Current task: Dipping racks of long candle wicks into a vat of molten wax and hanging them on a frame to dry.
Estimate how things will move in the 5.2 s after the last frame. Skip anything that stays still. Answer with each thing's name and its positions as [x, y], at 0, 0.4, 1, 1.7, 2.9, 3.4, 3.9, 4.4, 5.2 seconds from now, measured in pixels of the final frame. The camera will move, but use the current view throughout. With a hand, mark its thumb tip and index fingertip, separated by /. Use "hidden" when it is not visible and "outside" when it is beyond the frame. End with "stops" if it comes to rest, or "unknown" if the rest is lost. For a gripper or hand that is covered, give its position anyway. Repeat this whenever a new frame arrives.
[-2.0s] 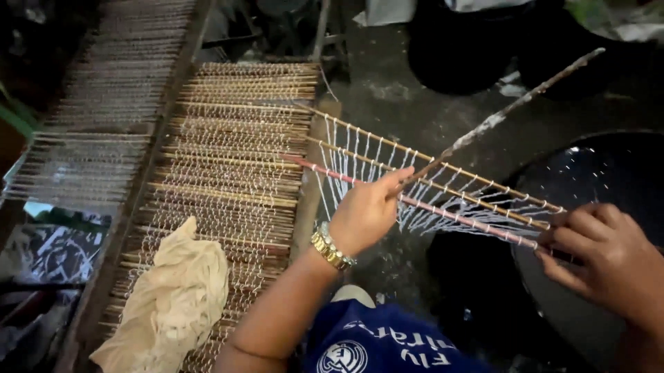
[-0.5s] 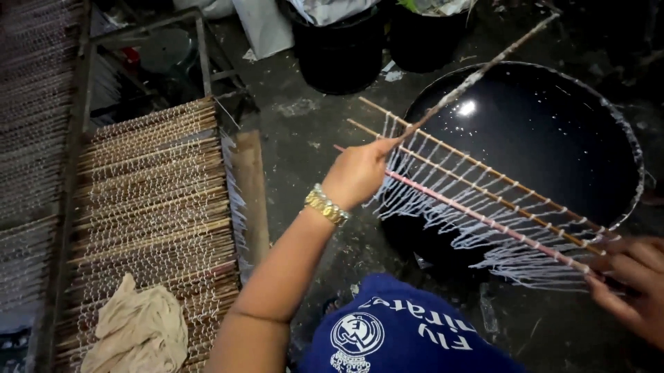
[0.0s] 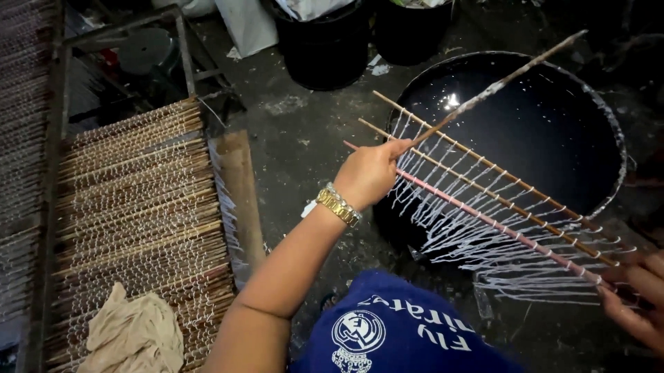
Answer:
bunch of three wick rods, one pink: [488, 207] [493, 215] [543, 155] [566, 132] [497, 147] [481, 151] [496, 128] [499, 117] [494, 126]
wax-coated wooden stick: [494, 88] [500, 70] [446, 181] [478, 178] [315, 315] [324, 300] [304, 257] [325, 225] [335, 259]
left hand: [388, 161]/[408, 141] [406, 139]/[421, 115] [381, 215]/[396, 201] [428, 203]/[423, 207] [313, 342]/[310, 351] [319, 330]/[317, 334] [291, 282]/[292, 291] [318, 253]/[316, 256] [332, 282]/[332, 295]
right hand: [604, 290]/[604, 279] [610, 307]/[611, 295] [655, 257]/outside outside [521, 208]/[523, 206] [509, 219]/[510, 217] [548, 188]/[555, 184] [559, 177]/[563, 173] [546, 183]/[548, 178]

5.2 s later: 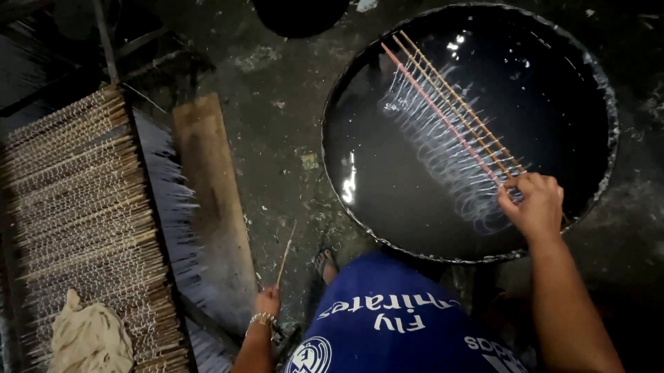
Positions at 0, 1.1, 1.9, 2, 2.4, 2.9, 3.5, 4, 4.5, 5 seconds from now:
bunch of three wick rods, one pink: [452, 116] [449, 116] [536, 21] [539, 21] outside outside [531, 0] [569, 6] [569, 16] [587, 6]
wax-coated wooden stick: [285, 255] [306, 188] [505, 142] [503, 141] [461, 174] [513, 205] [465, 193] [426, 171] [436, 162] [406, 152]
left hand: [279, 280]/[281, 290] [277, 239]/[283, 231] [400, 194]/[415, 166] [399, 194]/[413, 167] [391, 206]/[399, 196] [399, 235]/[417, 213] [403, 215]/[409, 209] [352, 217]/[363, 204] [368, 202]/[377, 183] [334, 203]/[349, 193]
right hand: [502, 192]/[506, 185] [514, 182]/[522, 175] outside outside outside outside outside outside outside outside

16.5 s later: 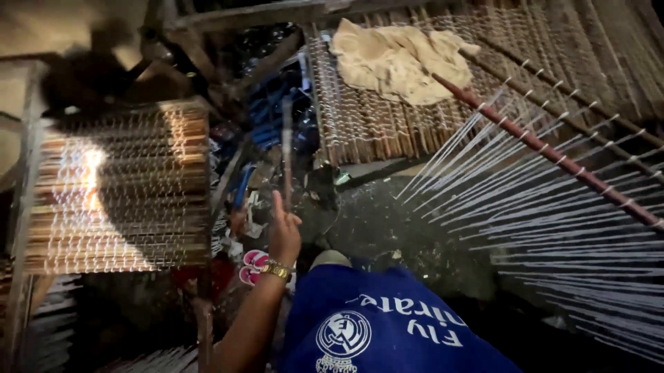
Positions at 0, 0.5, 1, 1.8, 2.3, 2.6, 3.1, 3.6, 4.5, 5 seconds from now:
wax-coated wooden stick: [287, 155] [260, 105] [309, 85] [294, 93] [285, 100] [282, 104] [276, 112] [276, 113] [287, 91] [298, 63]
left hand: [287, 218]/[274, 191] [280, 153]/[278, 147] [324, 110]/[316, 115] [316, 125]/[312, 130] [312, 135]/[307, 140] [311, 139]/[305, 143] [307, 142]/[300, 146] [308, 142]/[300, 146] [314, 127]/[313, 132] [322, 102]/[319, 109]

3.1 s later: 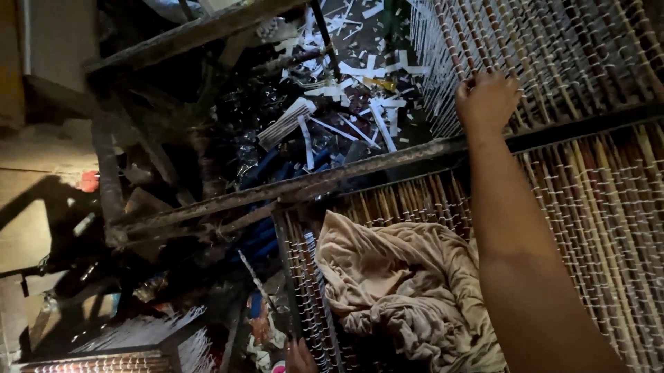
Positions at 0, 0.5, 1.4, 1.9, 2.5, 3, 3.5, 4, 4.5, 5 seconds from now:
wax-coated wooden stick: [259, 288] [260, 291] [266, 273] [267, 271] [277, 324] [576, 348] [631, 340] outside outside [657, 338]
left hand: [300, 334]/[294, 329] [301, 336]/[294, 330] [305, 325]/[306, 318] [307, 316]/[307, 310] outside outside outside outside outside outside
right hand: [468, 86]/[475, 88] [469, 92]/[477, 93] [404, 338]/[416, 340] outside outside outside outside outside outside outside

